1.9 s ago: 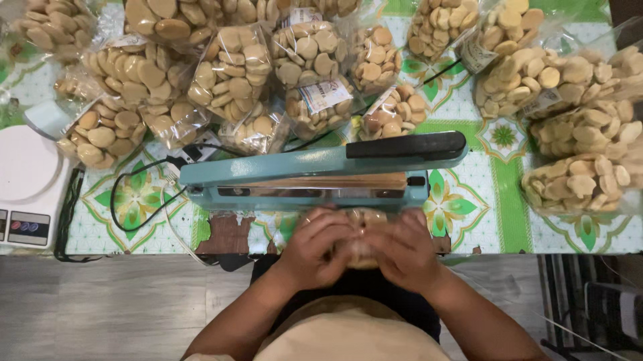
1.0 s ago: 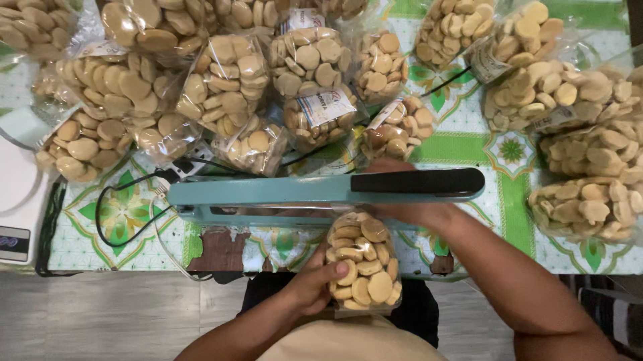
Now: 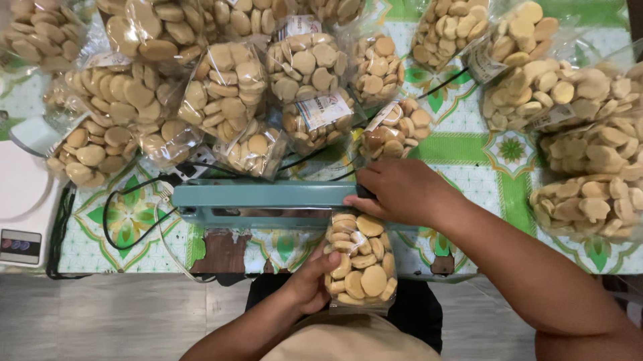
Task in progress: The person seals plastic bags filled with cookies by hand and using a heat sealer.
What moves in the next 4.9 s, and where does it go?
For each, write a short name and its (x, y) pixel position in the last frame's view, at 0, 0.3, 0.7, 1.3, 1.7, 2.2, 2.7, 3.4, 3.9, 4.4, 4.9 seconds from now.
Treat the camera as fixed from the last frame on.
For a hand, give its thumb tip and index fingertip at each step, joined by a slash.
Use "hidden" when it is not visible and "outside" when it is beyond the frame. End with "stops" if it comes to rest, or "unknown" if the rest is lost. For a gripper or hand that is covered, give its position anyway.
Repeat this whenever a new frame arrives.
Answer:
clear bag of cookies: (360, 259) (359, 260) (358, 259) (357, 259) (357, 258) (356, 258) (356, 257) (352, 255) (317, 291) outside (242, 22)
clear bag of cookies: (527, 95) (527, 95) (527, 95) (527, 95) (527, 95) (527, 95) (527, 95) (527, 95) (527, 95) (527, 95) (523, 141)
left hand: (335, 254)/(355, 229) (334, 250)/(354, 228) (333, 248)/(353, 227) (333, 246)/(353, 227) (333, 245)/(353, 226) (333, 244)/(355, 228) (331, 248)/(355, 232) (330, 246)/(354, 232) (315, 304)/(319, 236) outside (342, 272)/(335, 240)
right hand: (350, 204)/(373, 191) (347, 204)/(371, 192) (346, 205)/(369, 191) (345, 203)/(367, 190) (344, 203)/(367, 190) (365, 211)/(377, 179) (395, 237)/(368, 177) (384, 215)/(376, 198) (399, 228)/(411, 219) (518, 154)/(534, 124) (572, 147)/(574, 148)

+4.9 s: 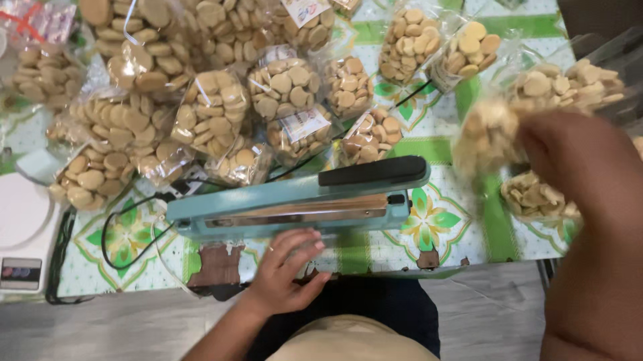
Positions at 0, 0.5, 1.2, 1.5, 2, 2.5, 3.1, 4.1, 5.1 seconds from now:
clear bag of cookies: (489, 138) (334, 287) (336, 268) (335, 265) (347, 265) (334, 259) (346, 266) (342, 259) (342, 280)
left hand: (329, 274)/(318, 242) (346, 321)/(293, 256) (315, 262)/(317, 247) (310, 261)/(310, 257) (321, 246)/(323, 243) (308, 257)/(316, 251) (327, 267)/(335, 262) (320, 266)/(326, 260) (325, 297)/(328, 295)
right hand: (528, 139)/(531, 140) (402, 322)/(374, 304) (343, 313)/(327, 307) (339, 319)/(322, 312) (342, 306)/(327, 302) (367, 246)/(358, 234) (357, 245)/(358, 246) (355, 268)/(351, 259) (366, 296)/(368, 294)

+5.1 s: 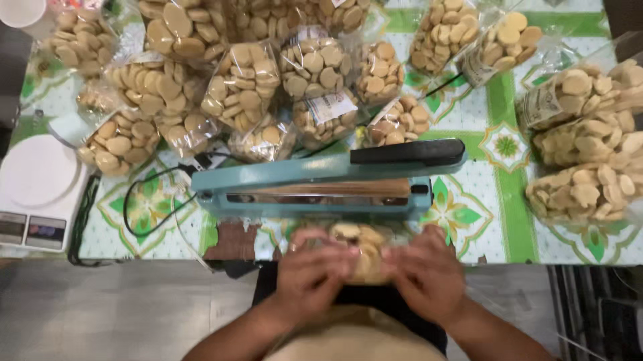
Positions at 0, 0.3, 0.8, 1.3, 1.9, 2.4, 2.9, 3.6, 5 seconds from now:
clear bag of cookies: (360, 253) (359, 244) (359, 233) (357, 234) (356, 233) (355, 236) (363, 245) (363, 239) (367, 239)
left hand: (346, 264)/(349, 261) (344, 252)/(347, 248) (349, 246)/(350, 236) (346, 242)/(347, 234) (351, 234)/(326, 227) (347, 239)/(347, 228) (348, 249)/(350, 214) (346, 242)/(350, 215) (351, 236)/(355, 211)
right hand: (386, 266)/(390, 263) (378, 253)/(379, 249) (380, 247)/(374, 231) (371, 240)/(368, 230) (370, 232)/(390, 217) (364, 238)/(365, 231) (365, 193)/(368, 184) (452, 61)/(433, 55) (352, 173)/(359, 165)

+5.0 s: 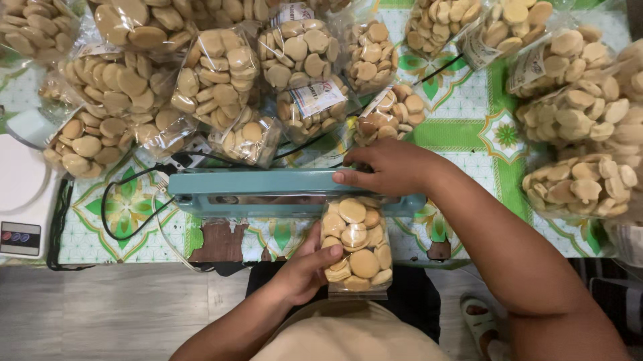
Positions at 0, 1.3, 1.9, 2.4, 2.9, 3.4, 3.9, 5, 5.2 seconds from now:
clear bag of cookies: (356, 247) (356, 246) (358, 244) (355, 242) (353, 243) outside outside (264, 4) (264, 4)
clear bag of cookies: (579, 186) (579, 186) (579, 186) (579, 186) (579, 186) (579, 186) (579, 186) (350, 236) (352, 236)
left hand: (338, 246)/(344, 216) (340, 247)/(346, 215) (340, 246)/(342, 215) (337, 245)/(342, 214) (338, 248)/(341, 216) (277, 25)/outside outside (344, 272)/(316, 216) (330, 231)/(336, 217)
right hand: (338, 180)/(347, 168) (342, 182)/(348, 166) (440, 220)/(425, 148) (394, 218)/(355, 167) (371, 206)/(362, 190) (423, 221)/(445, 200) (495, 170)/(524, 139) (375, 304)/(344, 294) (369, 296)/(342, 284)

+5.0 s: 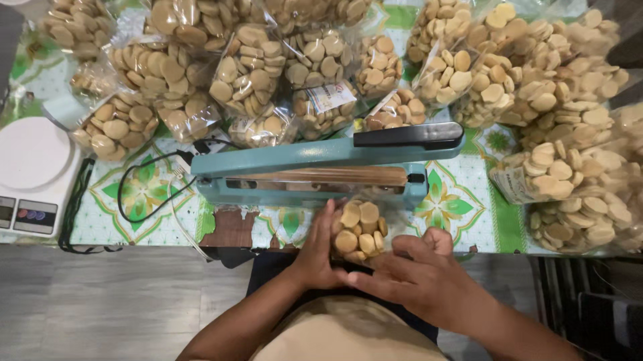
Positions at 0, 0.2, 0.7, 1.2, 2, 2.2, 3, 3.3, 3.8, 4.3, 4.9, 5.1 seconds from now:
clear bag of cookies: (359, 230) (360, 230) (370, 234) (360, 227) (353, 240) (353, 246) (347, 240) (353, 234) (348, 237) (349, 237) (364, 252) (364, 250)
left hand: (354, 261)/(330, 205) (342, 221)/(348, 208) (349, 216)/(352, 213) (351, 232)/(350, 227) (339, 231)/(346, 229) (343, 231)/(348, 231) (335, 234)/(345, 224) (339, 234)/(345, 224) (331, 235)/(341, 227) (337, 241)/(342, 234) (355, 269)/(356, 267) (347, 264)/(347, 262)
right hand: (387, 283)/(358, 270) (381, 276)/(356, 262) (376, 273)/(364, 260) (374, 235)/(364, 227) (374, 250)/(364, 226) (377, 250)/(365, 235) (365, 230)/(365, 222) (372, 219)/(372, 216) (375, 239)/(367, 230) (368, 246)/(363, 226) (383, 268)/(385, 264) (388, 263)/(389, 258)

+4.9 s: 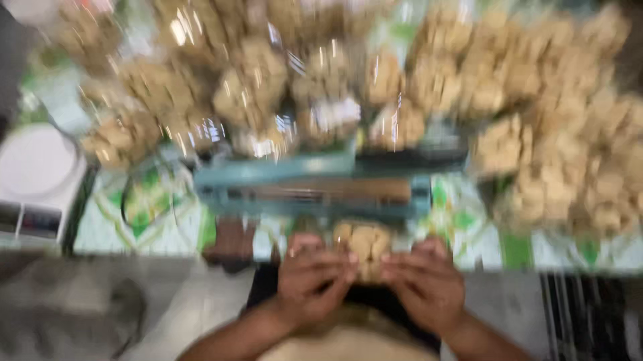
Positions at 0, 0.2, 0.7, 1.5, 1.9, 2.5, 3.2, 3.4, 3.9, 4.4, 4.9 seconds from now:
clear bag of cookies: (364, 253) (364, 251) (365, 262) (363, 227) (361, 231) (358, 230) (358, 234) (357, 236) (366, 242) (366, 232) (366, 233)
left hand: (354, 272)/(355, 270) (346, 266)/(346, 265) (349, 258)/(347, 258) (361, 240)/(354, 226) (356, 231)/(347, 222) (357, 231)/(339, 202) (350, 239)/(346, 226) (352, 242)/(350, 229) (353, 250)/(354, 212) stops
right hand: (383, 269)/(385, 267) (388, 265)/(389, 259) (384, 262)/(386, 254) (376, 235)/(377, 223) (370, 228)/(386, 216) (363, 235)/(365, 219) (364, 235)/(364, 226) (365, 240)/(366, 232) (368, 188)/(368, 178) (362, 178)/(366, 167) (478, 71)/(455, 58)

